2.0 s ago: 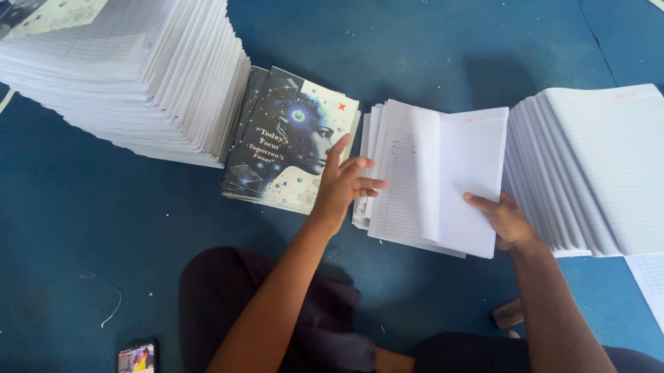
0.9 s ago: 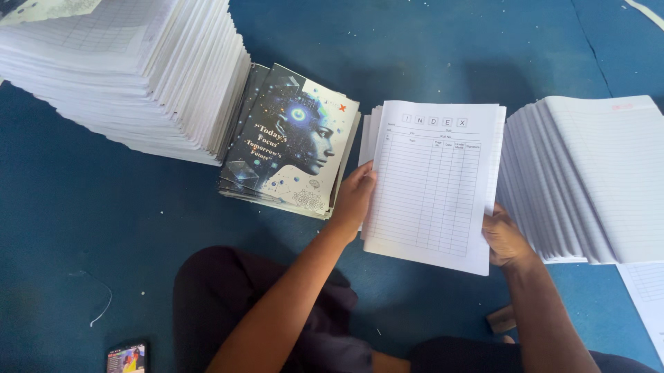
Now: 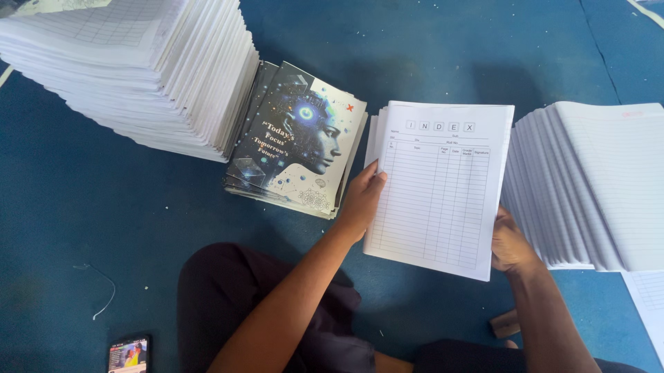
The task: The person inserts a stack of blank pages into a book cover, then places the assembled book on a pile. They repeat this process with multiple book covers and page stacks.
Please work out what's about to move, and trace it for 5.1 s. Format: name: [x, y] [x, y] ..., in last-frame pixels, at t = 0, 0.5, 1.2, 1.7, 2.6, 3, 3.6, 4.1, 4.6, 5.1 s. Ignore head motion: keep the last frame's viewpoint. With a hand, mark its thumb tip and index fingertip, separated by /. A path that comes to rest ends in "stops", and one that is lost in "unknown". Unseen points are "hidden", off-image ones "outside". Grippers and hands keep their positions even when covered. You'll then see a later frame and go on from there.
stack of lined pages: [440, 190] [439, 191] [439, 190] [433, 181] [439, 182] [457, 187] [452, 194] [453, 195] [424, 175] [379, 152]
folded index sheet: [439, 190] [436, 191] [435, 190] [431, 179] [439, 181] [454, 186] [450, 192] [451, 194] [423, 173] [378, 149]
book cover with robot face: [300, 139] [300, 139] [300, 139] [300, 139] [300, 139] [297, 139] [301, 136] [308, 143] [308, 139] [310, 125]
left hand: [385, 174]/[391, 160] [384, 172]/[391, 154] [386, 172]/[397, 174] [397, 173]/[403, 160] [399, 170]/[407, 160] [318, 205]/[313, 164] [320, 190]/[318, 187] [325, 172]/[308, 187] [318, 158]/[312, 170] [337, 164]/[332, 161]
right hand: [467, 215]/[461, 202] [465, 216]/[459, 202] [466, 216]/[457, 206] [471, 198]/[461, 202] [458, 205]/[457, 191] [469, 203]/[468, 192] [465, 207]/[467, 197] [466, 208]/[469, 199] [437, 193]/[445, 178] [374, 161]/[376, 148]

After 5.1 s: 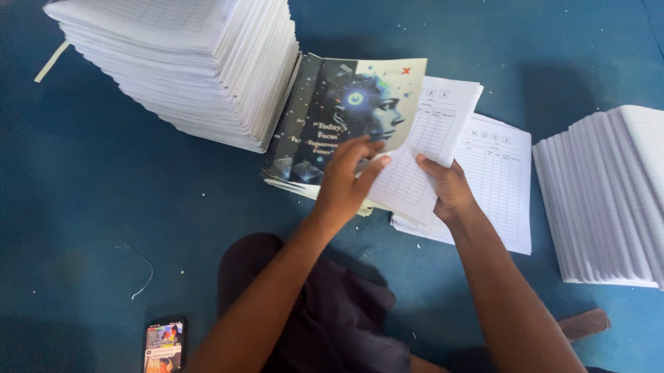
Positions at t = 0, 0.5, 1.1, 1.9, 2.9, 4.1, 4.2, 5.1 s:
stack of lined pages: [423, 150] [434, 128] [463, 138] [468, 166] [462, 172] [474, 104] [463, 74] outside
folded index sheet: [423, 147] [434, 128] [468, 140] hidden hidden hidden hidden hidden
book cover with robot face: [363, 119] [400, 134] [435, 132] [466, 170] [468, 168] [484, 89] [476, 54] outside
left hand: [387, 160]/[380, 157] [390, 140]/[377, 119] [367, 121]/[361, 83] [404, 143]/[401, 119] [405, 137]/[400, 115] [411, 77]/[410, 34] [396, 45]/outside outside
right hand: [419, 158]/[420, 146] [443, 156]/[436, 143] [481, 163]/[476, 144] [503, 183]/[501, 171] [501, 186]/[488, 176] [571, 113]/[536, 112] [585, 102]/[527, 97] outside

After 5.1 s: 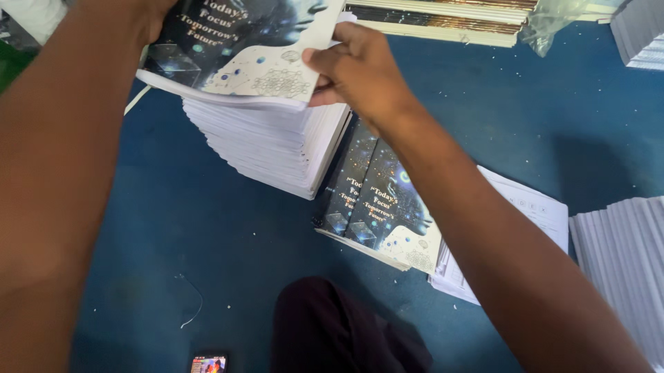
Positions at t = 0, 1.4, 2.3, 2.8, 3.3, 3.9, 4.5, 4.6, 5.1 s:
stack of lined pages: [241, 47] [265, 63] hidden hidden hidden hidden hidden hidden hidden
book cover with robot face: [247, 26] [268, 51] [231, 37] [201, 25] [225, 34] [252, 44] stops
folded index sheet: [519, 223] [519, 223] [519, 223] [519, 223] [519, 223] [519, 223] [519, 223] [519, 223] [520, 236]
left hand: [219, 5]/[213, 10] [228, 31]/[219, 26] unknown
right hand: [307, 53]/[302, 44] [300, 86]/[315, 90] [361, 76]/[356, 82] [505, 162]/[482, 165] [514, 207]/[503, 205] [526, 232]/[519, 224] [534, 295]/[573, 287] [539, 301]/[582, 296] [568, 302]/[576, 298]

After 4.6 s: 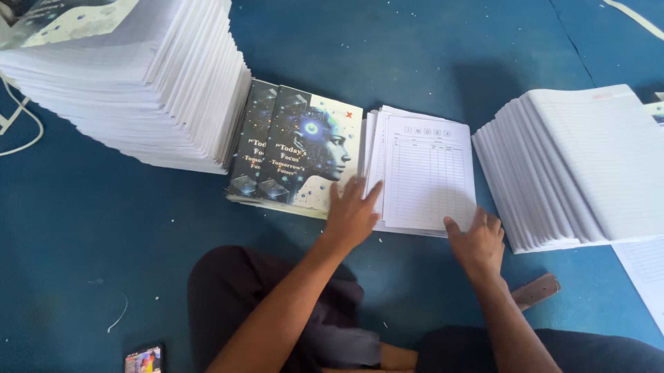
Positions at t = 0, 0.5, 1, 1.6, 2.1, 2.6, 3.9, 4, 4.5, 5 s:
folded index sheet: [430, 173] [428, 172] [418, 169] [420, 175] [427, 174] [428, 185] [404, 179] stops
stack of lined pages: [604, 161] [604, 161] [604, 161] [604, 161] [604, 161] [604, 161] [605, 159] [606, 159] [596, 164] [579, 170]
left hand: [378, 215]/[379, 182] [388, 211]/[379, 189] [428, 213]/[427, 207] [425, 213]/[415, 213] [423, 208]/[410, 212] [422, 196]/[415, 189] [338, 185]/[314, 162] [344, 184]/[326, 161] [412, 213]/[411, 200] [526, 175]/[538, 194]
right hand: [447, 223]/[481, 209] [469, 218]/[477, 213] [442, 206]/[443, 213] [461, 194]/[451, 202] [461, 193]/[470, 192] [457, 210]/[466, 206] [564, 195]/[605, 172] [565, 195]/[599, 172] [569, 190]/[592, 174] [540, 190]/[550, 186]

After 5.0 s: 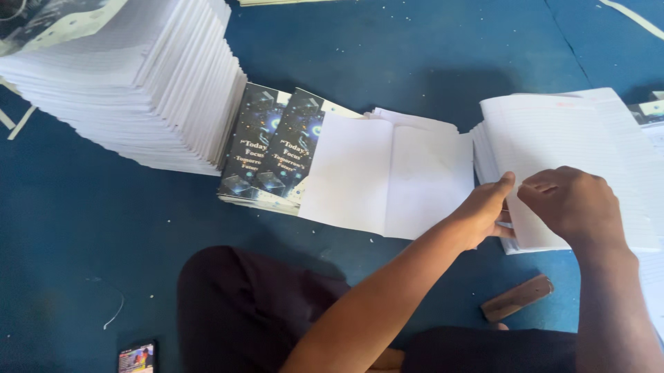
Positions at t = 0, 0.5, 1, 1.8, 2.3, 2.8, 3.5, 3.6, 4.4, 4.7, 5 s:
folded index sheet: [389, 176] [389, 176] [389, 176] [363, 177] [359, 178] [365, 177] [429, 185] [429, 184] [424, 185] stops
stack of lined pages: [560, 171] [561, 172] [534, 165] [454, 183] [441, 187] [441, 187] [440, 184] [440, 183] [430, 185] stops
left hand: [510, 176]/[524, 195] [520, 181]/[522, 183] [469, 161]/[482, 164] [343, 184]/[301, 162] [326, 190]/[300, 166] [349, 173]/[351, 164] [396, 186]/[369, 157] [384, 172]/[368, 159] [381, 163]/[385, 151] [380, 166]/[391, 167] [381, 167]/[388, 168]
right hand: [524, 191]/[535, 187] [579, 182]/[631, 196] [593, 169]/[575, 171] [471, 199]/[483, 187] [456, 201]/[467, 189] [458, 197]/[470, 189] [465, 198]/[460, 192] [464, 197]/[458, 190] [458, 206]/[449, 191] stops

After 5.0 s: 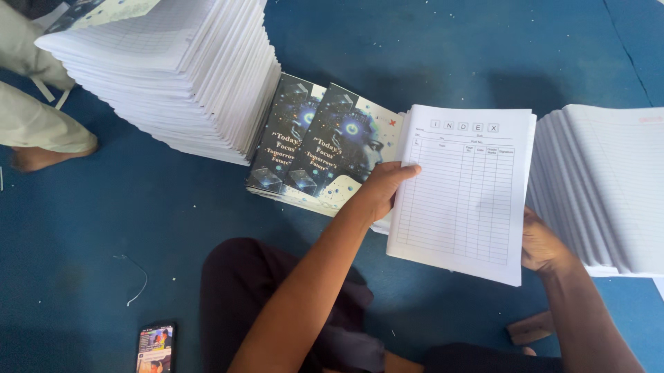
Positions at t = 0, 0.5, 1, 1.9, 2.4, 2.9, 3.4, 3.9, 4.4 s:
folded index sheet: [462, 194] [469, 180] [464, 177] [457, 201] [461, 203] [432, 165] [392, 163] [385, 134] hidden
stack of lined pages: [465, 194] [470, 182] [466, 177] [461, 202] [464, 204] [438, 170] [398, 163] [389, 134] [384, 136]
book cover with robot face: [344, 150] [344, 150] [344, 150] [336, 158] [322, 161] [307, 144] [304, 121] [326, 120] [335, 126]
left hand: [417, 168]/[423, 170] [445, 156]/[448, 154] [428, 154]/[432, 151] [331, 208]/[337, 188] [332, 167]/[330, 171] [324, 151]/[323, 155] [350, 173]/[343, 166] [313, 122]/[301, 101] [322, 130]/[320, 108]
right hand: [495, 213]/[481, 203] [506, 193]/[485, 188] [529, 184]/[502, 182] [482, 211]/[485, 197] [482, 215]/[487, 200] [449, 176]/[457, 163] [399, 154]/[401, 140] [424, 136]/[414, 130] [423, 139]/[415, 132]

